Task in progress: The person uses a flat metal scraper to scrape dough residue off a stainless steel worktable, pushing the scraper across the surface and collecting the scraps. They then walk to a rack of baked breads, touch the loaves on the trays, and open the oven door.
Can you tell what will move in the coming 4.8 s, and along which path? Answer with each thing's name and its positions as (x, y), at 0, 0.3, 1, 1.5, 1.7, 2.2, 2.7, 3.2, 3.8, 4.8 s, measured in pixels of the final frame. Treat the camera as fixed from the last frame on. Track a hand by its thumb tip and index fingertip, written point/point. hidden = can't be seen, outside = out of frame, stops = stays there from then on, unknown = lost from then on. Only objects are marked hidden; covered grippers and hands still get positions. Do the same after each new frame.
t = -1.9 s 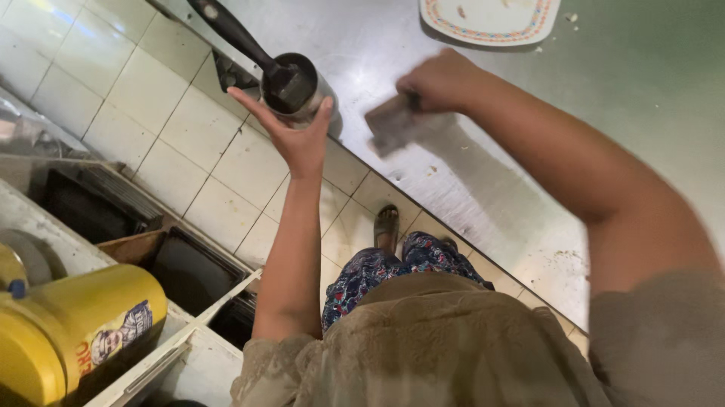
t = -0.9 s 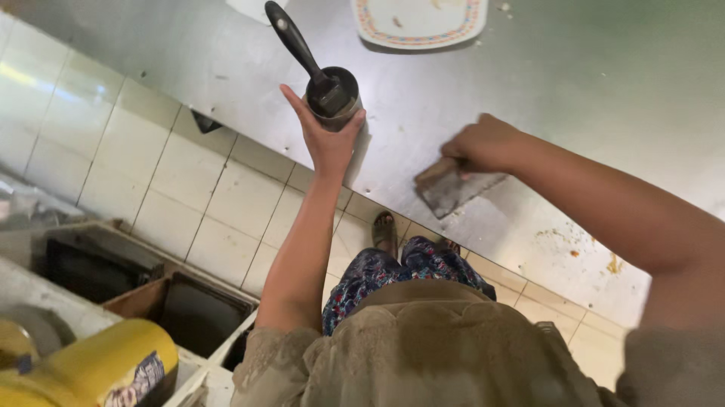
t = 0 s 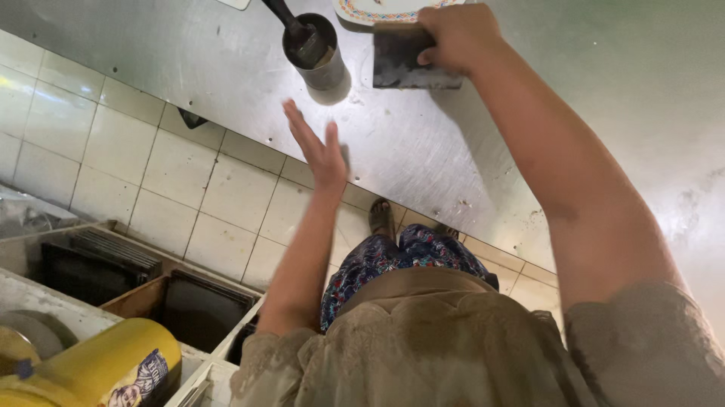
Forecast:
metal dough scraper with wooden handle: (410, 57) (410, 62) (382, 99) (398, 133) (346, 105) (439, 171) (595, 147) (690, 215) (641, 242) (626, 226)
pile of yellow dough scraps: (583, 229) (583, 229) (583, 229) (583, 229) (583, 229) (583, 229) (583, 229) (583, 229) (579, 249) (601, 263)
left hand: (331, 119)/(284, 100) (345, 140)/(310, 112) (339, 144)/(307, 111) (333, 150)/(302, 113) (289, 139)/(268, 106) (401, 175)/(378, 142) (516, 222)/(490, 179) (573, 236)/(563, 197) (599, 258)/(583, 212) (592, 242)/(573, 195)
right hand: (419, 71)/(424, 44) (414, 80)/(426, 55) (395, 95)/(408, 67) (406, 130)/(405, 110) (364, 106)/(361, 89) (454, 166)/(452, 152) (603, 159)/(620, 138) (700, 228)/outside (648, 253)/(676, 245) (635, 236)/(659, 223)

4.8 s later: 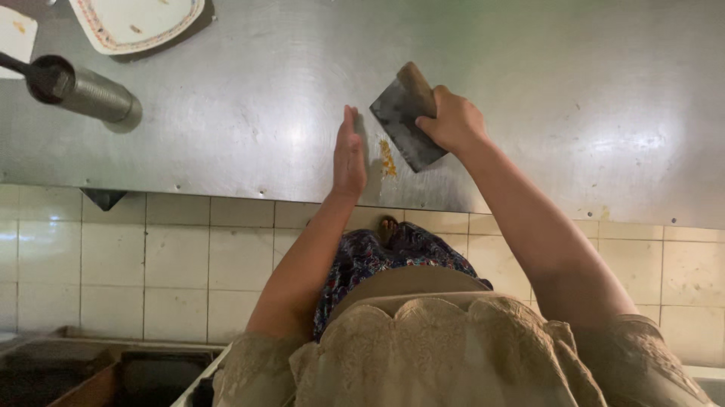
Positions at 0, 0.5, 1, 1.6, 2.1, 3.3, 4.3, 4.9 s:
metal dough scraper with wooden handle: (410, 118) (396, 92) (393, 125) (456, 128) (437, 146) (409, 164) (402, 167) (401, 172)
left hand: (354, 138)/(345, 108) (337, 150)/(325, 113) (347, 156)/(340, 116) (379, 177)/(373, 137) (362, 176)/(353, 140) (385, 165)/(367, 128) (365, 164)/(354, 124) (312, 156)/(337, 108)
right hand: (419, 124)/(437, 103) (400, 97)/(411, 69) (399, 127)/(406, 103) (465, 139)/(485, 116) (449, 156)/(470, 138) (418, 173)/(440, 160) (411, 172)/(433, 160) (413, 173)/(407, 161)

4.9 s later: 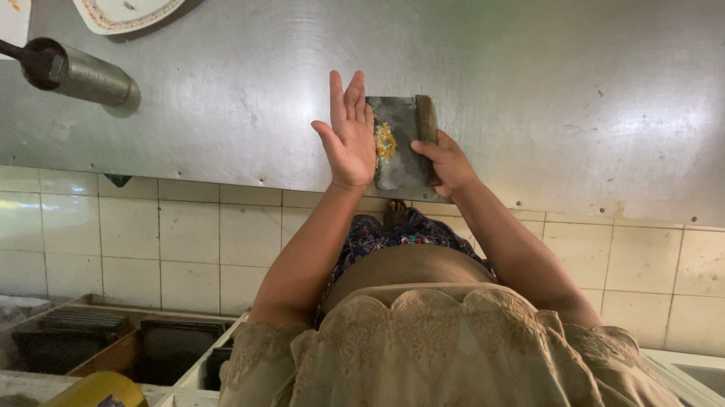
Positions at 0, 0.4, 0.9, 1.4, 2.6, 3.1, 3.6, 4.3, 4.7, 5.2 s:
metal dough scraper with wooden handle: (403, 142) (407, 148) (412, 139) (425, 113) (3, 258) outside outside outside outside outside
pile of yellow dough scraps: (385, 141) (385, 148) (391, 140) (402, 118) outside outside outside outside outside outside
left hand: (308, 124)/(335, 74) (357, 163)/(367, 76) (366, 188)/(366, 99) (285, 143)/(315, 109) outside outside outside outside outside outside
right hand: (415, 144)/(411, 132) (416, 148)/(407, 136) (425, 139)/(419, 129) (441, 118)/(439, 101) outside/(2, 240) outside outside outside outside outside

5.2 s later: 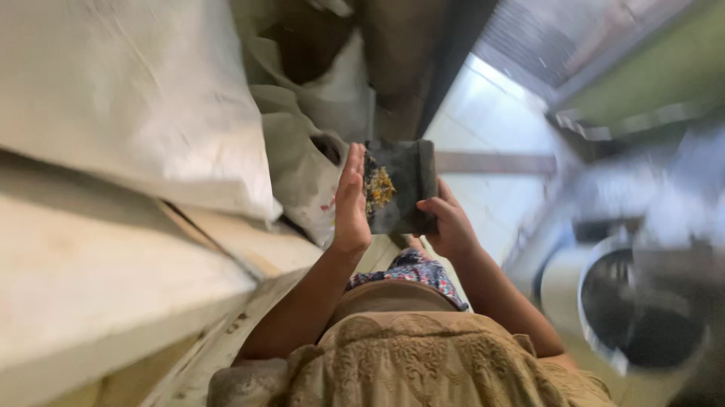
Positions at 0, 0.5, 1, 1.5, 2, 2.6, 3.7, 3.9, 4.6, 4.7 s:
metal dough scraper with wooden handle: (400, 187) (377, 23) outside outside (348, 31) outside outside outside outside outside
pile of yellow dough scraps: (381, 188) (357, 29) hidden hidden hidden hidden hidden hidden hidden hidden
left hand: (354, 177)/(354, 148) outside outside outside/(270, 9) (309, 53)/(305, 54) outside outside outside outside outside
right hand: (425, 202)/(416, 174) (397, 27)/(390, 26) outside outside (360, 22)/(354, 25) (304, 394)/(275, 405) outside outside outside outside

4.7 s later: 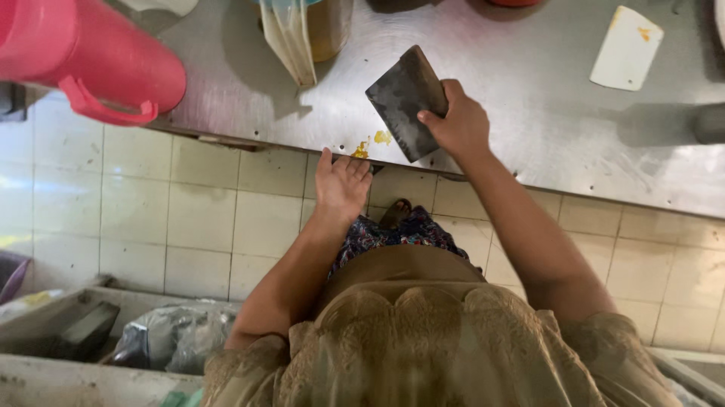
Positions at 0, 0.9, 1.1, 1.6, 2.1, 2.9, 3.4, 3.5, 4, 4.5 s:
metal dough scraper with wooden handle: (409, 103) (413, 94) (417, 97) (418, 92) (409, 104) (406, 108) (412, 109) (424, 93) (426, 98) (423, 105)
right hand: (422, 113)/(444, 84) (421, 115)/(437, 89) (428, 112)/(444, 85) (428, 114)/(445, 86) (425, 114)/(443, 88) (428, 113)/(444, 85) (429, 117)/(448, 89) (429, 115)/(450, 89) (434, 119)/(453, 93) (431, 125)/(451, 99)

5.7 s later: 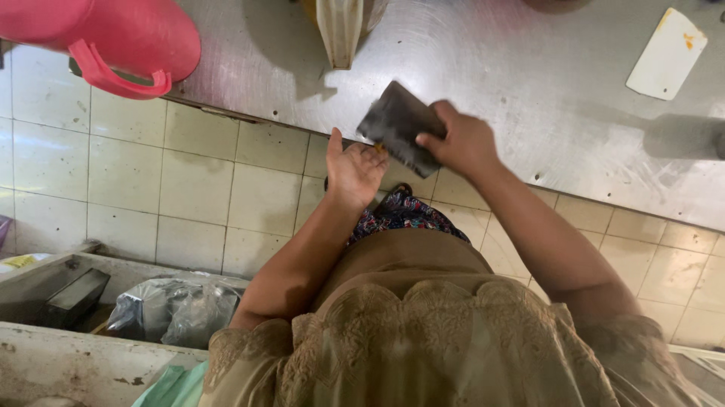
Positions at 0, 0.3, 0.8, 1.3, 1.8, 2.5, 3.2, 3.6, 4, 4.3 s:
metal dough scraper with wooden handle: (402, 128) (408, 129) (468, 100) (432, 100) (415, 116) (434, 110) (461, 83) (451, 89) (452, 83) (456, 80)
small yellow dough scrap: (379, 147) (380, 148) (380, 146) (377, 147) (387, 142) (406, 131) stops
left hand: (335, 130)/(369, 145) (336, 132)/(366, 145) (345, 147)/(373, 149) (369, 139)/(373, 150) (376, 150)/(372, 150) (379, 104)/(377, 77) (389, 112)/(388, 79) (392, 115)/(390, 80) (395, 115)/(394, 83) (400, 114)/(397, 85)
right hand: (421, 136)/(437, 110) (428, 140)/(441, 114) (478, 114)/(501, 90) (445, 112)/(466, 85) (436, 120)/(456, 95) (453, 127)/(484, 102) (470, 107)/(496, 85) (462, 111)/(490, 88) (464, 109)/(489, 88) (457, 109)/(479, 87)

